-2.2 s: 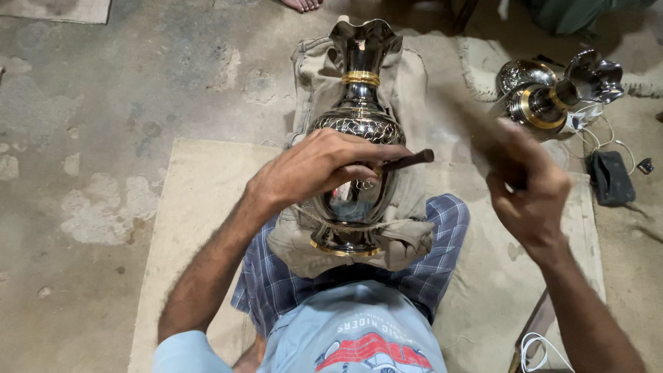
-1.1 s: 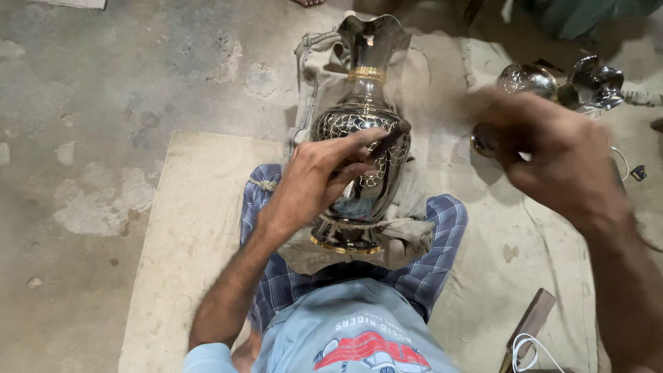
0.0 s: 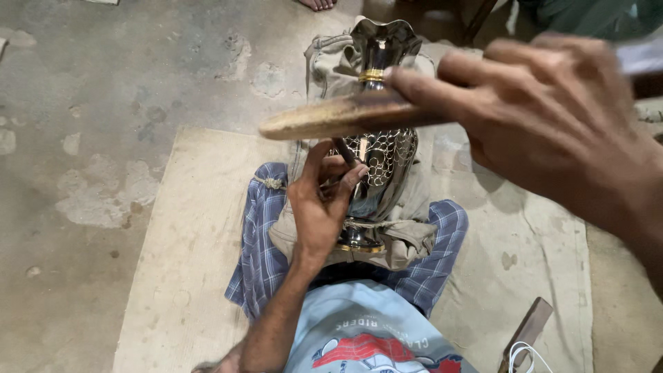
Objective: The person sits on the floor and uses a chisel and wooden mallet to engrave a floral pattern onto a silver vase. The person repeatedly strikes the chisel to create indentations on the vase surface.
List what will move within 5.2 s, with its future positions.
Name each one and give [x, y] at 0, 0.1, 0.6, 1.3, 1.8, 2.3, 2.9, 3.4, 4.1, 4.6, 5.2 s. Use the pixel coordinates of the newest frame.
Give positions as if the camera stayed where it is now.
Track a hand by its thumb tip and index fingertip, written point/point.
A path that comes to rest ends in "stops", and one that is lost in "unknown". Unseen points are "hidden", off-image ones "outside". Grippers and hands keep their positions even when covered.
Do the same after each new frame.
dark metal chisel: [346, 154] [340, 151] [336, 161] [336, 162] [341, 139] [343, 137] [382, 135] [401, 145] [414, 181] [404, 155] [381, 137]
flat wooden mallet stick: [425, 104] [416, 92] [409, 106] [430, 122] [458, 93] [428, 74] [448, 92] [482, 132] [555, 201] [523, 146] [451, 99]
left hand: [359, 169]/[341, 142] [358, 170]/[334, 141] [356, 173]/[334, 153] [357, 177]/[332, 151] [358, 162]/[332, 128] [357, 157]/[335, 125] [373, 164]/[380, 122] [378, 167]/[406, 134] [374, 188]/[409, 170] [375, 175]/[403, 144] [368, 163]/[378, 132]
right hand: [457, 95]/[405, 61] [454, 91]/[403, 56] [437, 103]/[393, 73] [450, 120]/[420, 79] [480, 97]/[441, 66] [466, 88]/[425, 25] [495, 122]/[489, 76] [493, 171]/[502, 124] [505, 180]/[514, 160] [500, 160]/[514, 128] [501, 131]/[489, 77]

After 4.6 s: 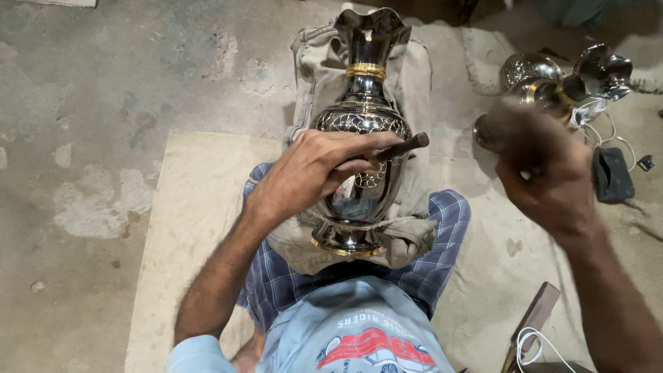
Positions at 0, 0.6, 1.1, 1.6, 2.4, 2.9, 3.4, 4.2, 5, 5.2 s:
dark metal chisel: [400, 149] [375, 131] [347, 128] [333, 137] [340, 149] [334, 122] [342, 118] [396, 137] [410, 163] [396, 168]
flat wooden mallet stick: [523, 133] [446, 87] [435, 75] [418, 70] [438, 80] [429, 43] [420, 58] [542, 118] [472, 148] [470, 178]
left hand: [371, 171]/[398, 138] [363, 159]/[372, 126] [355, 160]/[344, 122] [351, 163]/[328, 127] [349, 156]/[338, 130] [356, 149]/[328, 111] [358, 147]/[339, 112] [374, 163]/[397, 127] [373, 177]/[410, 157] [372, 175]/[412, 157]
right hand: [500, 147]/[513, 114] [499, 117]/[485, 62] [486, 98]/[439, 39] [463, 73]/[399, 44] [489, 102]/[441, 48] [484, 74]/[455, 29] [466, 72]/[444, 4] [506, 138]/[529, 97] [491, 191]/[504, 156] [501, 193]/[515, 178]

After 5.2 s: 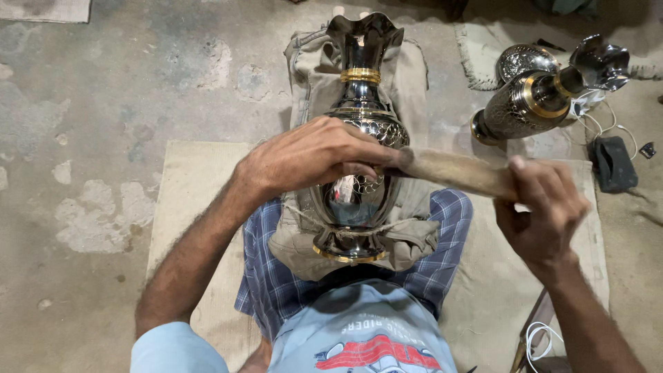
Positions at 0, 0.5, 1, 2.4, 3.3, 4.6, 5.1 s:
dark metal chisel: [396, 170] [404, 161] [382, 133] [341, 136] [332, 122] [395, 138] [405, 149]
flat wooden mallet stick: [471, 176] [484, 155] [468, 101] [465, 28] [437, 73] [507, 109] [531, 136]
left hand: [371, 178]/[412, 158] [371, 177]/[402, 154] [364, 160]/[378, 122] [352, 162]/[334, 125] [352, 150]/[332, 113] [368, 166]/[393, 125] [370, 170]/[402, 141]
right hand: [503, 190]/[517, 174] [510, 164]/[521, 139] [529, 124]/[524, 79] [490, 81]/[445, 27] [488, 84]/[453, 51] [520, 149]/[549, 102] [516, 161]/[533, 133]

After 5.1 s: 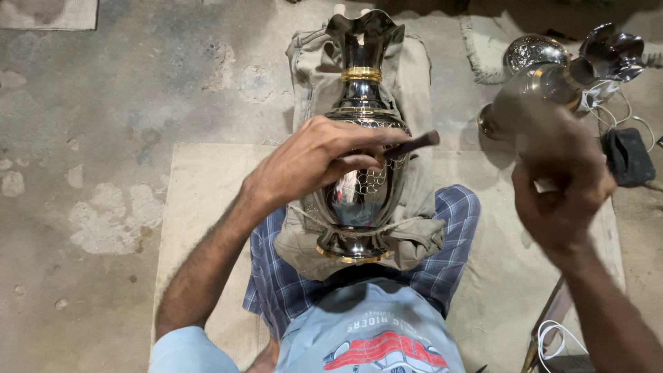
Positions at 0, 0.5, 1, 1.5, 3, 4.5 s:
dark metal chisel: [408, 146] [411, 144] [413, 171] [405, 173] [377, 121] [347, 113]
flat wooden mallet stick: [539, 130] [497, 154] [536, 190] [481, 183] [469, 88] [464, 94]
left hand: [374, 168]/[405, 138] [378, 165]/[413, 135] [370, 168]/[411, 157] [365, 156]/[414, 161] [362, 152]/[372, 116] [365, 143]/[345, 102]
right hand: [523, 156]/[540, 127] [501, 179]/[524, 149] [511, 186]/[545, 166] [511, 187]/[529, 172] [527, 112]/[512, 58] [516, 118]/[481, 69]

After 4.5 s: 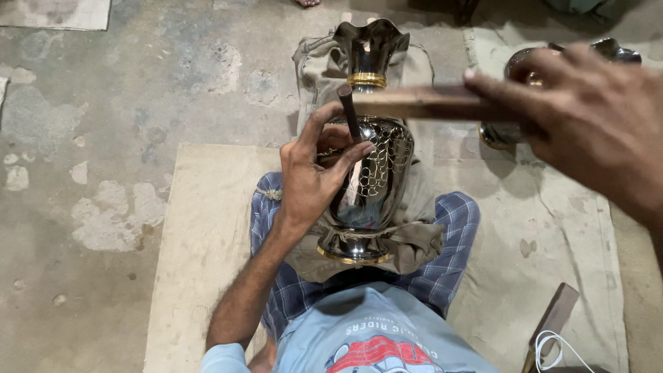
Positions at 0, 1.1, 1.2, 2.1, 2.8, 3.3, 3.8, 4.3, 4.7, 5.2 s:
dark metal chisel: [351, 117] [404, 125] [411, 133] [419, 149] [419, 188] [415, 163] [409, 140] [404, 137] [360, 116] [355, 115]
flat wooden mallet stick: [466, 103] [480, 88] [572, 77] [487, 167] [543, 249] [481, 180] [486, 148] [488, 150] [480, 146] [480, 68]
left hand: [368, 147]/[349, 106] [378, 157]/[399, 119] [381, 160]/[406, 126] [386, 167]/[425, 133] [378, 174]/[414, 174] [373, 167]/[409, 153] [380, 165]/[408, 126] [378, 161]/[404, 124] [363, 140]/[363, 98] [365, 148]/[356, 106]
right hand: [517, 127]/[483, 78] [515, 130]/[524, 79] [511, 133]/[535, 93] [475, 208]/[496, 171] [489, 212]/[522, 205] [494, 206]/[526, 184] [517, 184]/[534, 152] [522, 182]/[542, 139] [507, 192]/[510, 138] [521, 119]/[521, 59]

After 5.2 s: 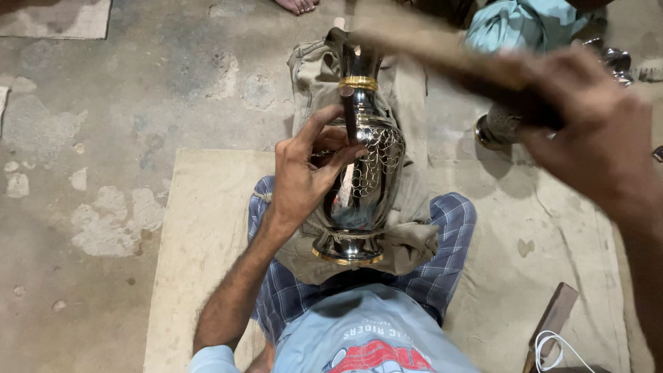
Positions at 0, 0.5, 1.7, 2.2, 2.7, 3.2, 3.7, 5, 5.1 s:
dark metal chisel: [350, 118] [342, 120] [333, 123] [345, 118] [354, 116] [377, 117] [405, 135] [381, 119] [374, 118]
flat wooden mallet stick: [471, 70] [424, 49] [474, 33] [453, 32] [518, 47] [509, 56] [515, 136] [466, 96] [506, 69]
left hand: [361, 151]/[351, 109] [356, 146]/[341, 114] [353, 149]/[329, 113] [360, 147]/[339, 108] [362, 149]/[348, 109] [366, 152]/[371, 111] [375, 161]/[401, 126] [366, 150]/[376, 113] [365, 150]/[371, 110]
right hand: [514, 119]/[511, 61] [486, 78]/[450, 21] [490, 80]/[478, 36] [482, 82]/[457, 16] [513, 88]/[513, 39] [497, 109]/[500, 50] [491, 164]/[512, 138] [506, 129]/[512, 77] [503, 117]/[524, 58]

